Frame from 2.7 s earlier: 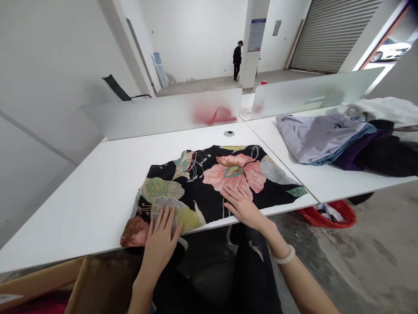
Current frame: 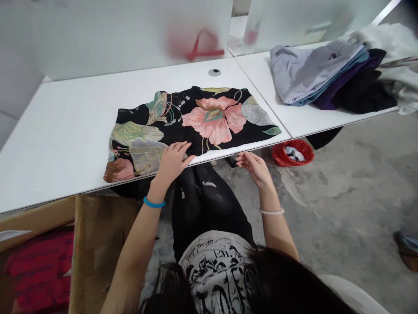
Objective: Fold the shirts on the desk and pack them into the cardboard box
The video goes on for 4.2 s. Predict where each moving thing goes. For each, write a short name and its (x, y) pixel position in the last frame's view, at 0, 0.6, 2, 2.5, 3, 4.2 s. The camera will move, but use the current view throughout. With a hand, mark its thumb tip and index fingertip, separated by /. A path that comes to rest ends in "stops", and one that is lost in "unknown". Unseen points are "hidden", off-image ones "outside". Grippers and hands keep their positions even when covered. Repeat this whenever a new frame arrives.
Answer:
black floral shirt: (186, 131) (186, 131) (185, 129) (155, 137) (152, 136) (110, 171)
left hand: (193, 155)/(192, 144) (191, 150)/(192, 146) (167, 133)/(174, 129) (91, 169)/(106, 163) (163, 156)/(158, 146) (54, 218)/(39, 210)
right hand: (245, 153)/(239, 155) (234, 154)/(226, 158) (263, 86)/(255, 82) (132, 179)/(121, 165) (169, 156)/(167, 141) (165, 149)/(158, 143)

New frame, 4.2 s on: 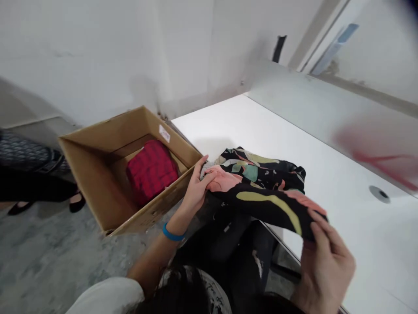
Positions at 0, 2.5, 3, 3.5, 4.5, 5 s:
black floral shirt: (261, 188) hidden hidden hidden (192, 164) (192, 164)
lavender striped button-up shirt: hidden outside outside outside (318, 193) (352, 193)
right hand: (309, 222)/(312, 214) outside outside outside outside (405, 190)/(400, 194)

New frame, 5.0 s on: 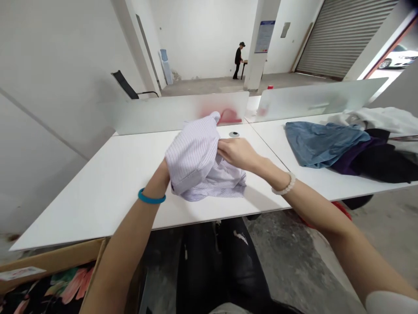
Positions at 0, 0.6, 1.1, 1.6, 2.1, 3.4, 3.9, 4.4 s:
lavender striped button-up shirt: (202, 164) (224, 185) (225, 182) (215, 193) (227, 189) (192, 196) hidden (198, 170)
left hand: (185, 141)/(185, 139) (155, 160)/(157, 155) (236, 216)/(244, 205) (161, 214)/(162, 202) (223, 209)/(230, 200) unknown
right hand: (210, 145)/(214, 146) (286, 160)/(283, 159) (293, 210)/(292, 209) (291, 201)/(290, 200) (296, 205)/(284, 199) (268, 187)/(264, 177) unknown

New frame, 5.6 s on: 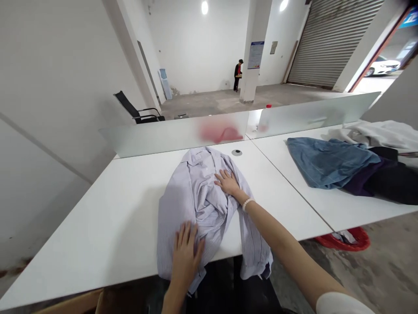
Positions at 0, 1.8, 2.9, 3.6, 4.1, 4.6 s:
lavender striped button-up shirt: (206, 205) (206, 205) (211, 206) (215, 204) (218, 204) (219, 207)
left hand: (199, 238)/(197, 223) (143, 310)/(148, 292) (204, 237)/(207, 224) (207, 230)/(207, 218) (207, 233)/(208, 225) (183, 245)/(183, 240)
right hand: (215, 182)/(215, 175) (328, 259)/(319, 250) (224, 268)/(221, 264) (237, 256)/(236, 255) (252, 258)/(248, 242) (280, 249)/(275, 239)

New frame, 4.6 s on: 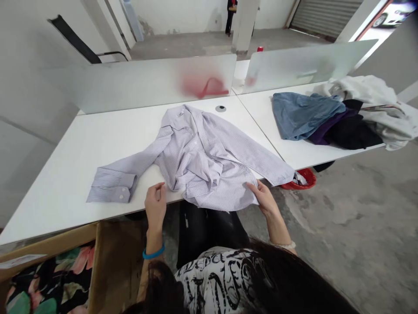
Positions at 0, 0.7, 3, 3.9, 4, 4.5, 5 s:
lavender striped button-up shirt: (199, 159) (190, 160) (190, 166) (189, 163) stops
left hand: (165, 187)/(165, 185) (150, 176)/(163, 175) (175, 228)/(175, 238) (122, 159)/(118, 156) (118, 155)/(115, 154) (117, 146)/(112, 146) (113, 145)/(114, 142)

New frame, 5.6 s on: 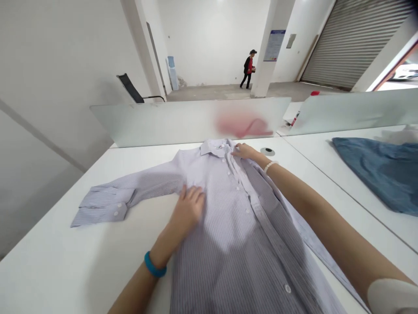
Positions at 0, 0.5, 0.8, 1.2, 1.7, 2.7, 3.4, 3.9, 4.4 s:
lavender striped button-up shirt: (232, 218) (232, 222) (232, 221) (230, 220) (230, 220) (228, 217) (228, 217) (231, 227) (256, 254)
left hand: (209, 206)/(211, 198) (288, 261)/(282, 255) (290, 275)/(278, 264) (296, 283)/(280, 270) (289, 272)/(288, 268) (280, 280)/(272, 281) (292, 294)/(286, 245) (287, 283)/(285, 244) outside
right hand: (232, 151)/(236, 145) (233, 143)/(231, 144) (226, 142)/(225, 147) (225, 161)/(224, 160) (220, 156)/(219, 155) (223, 148)/(225, 141) (286, 190)/(283, 175) (408, 305)/(414, 289) outside

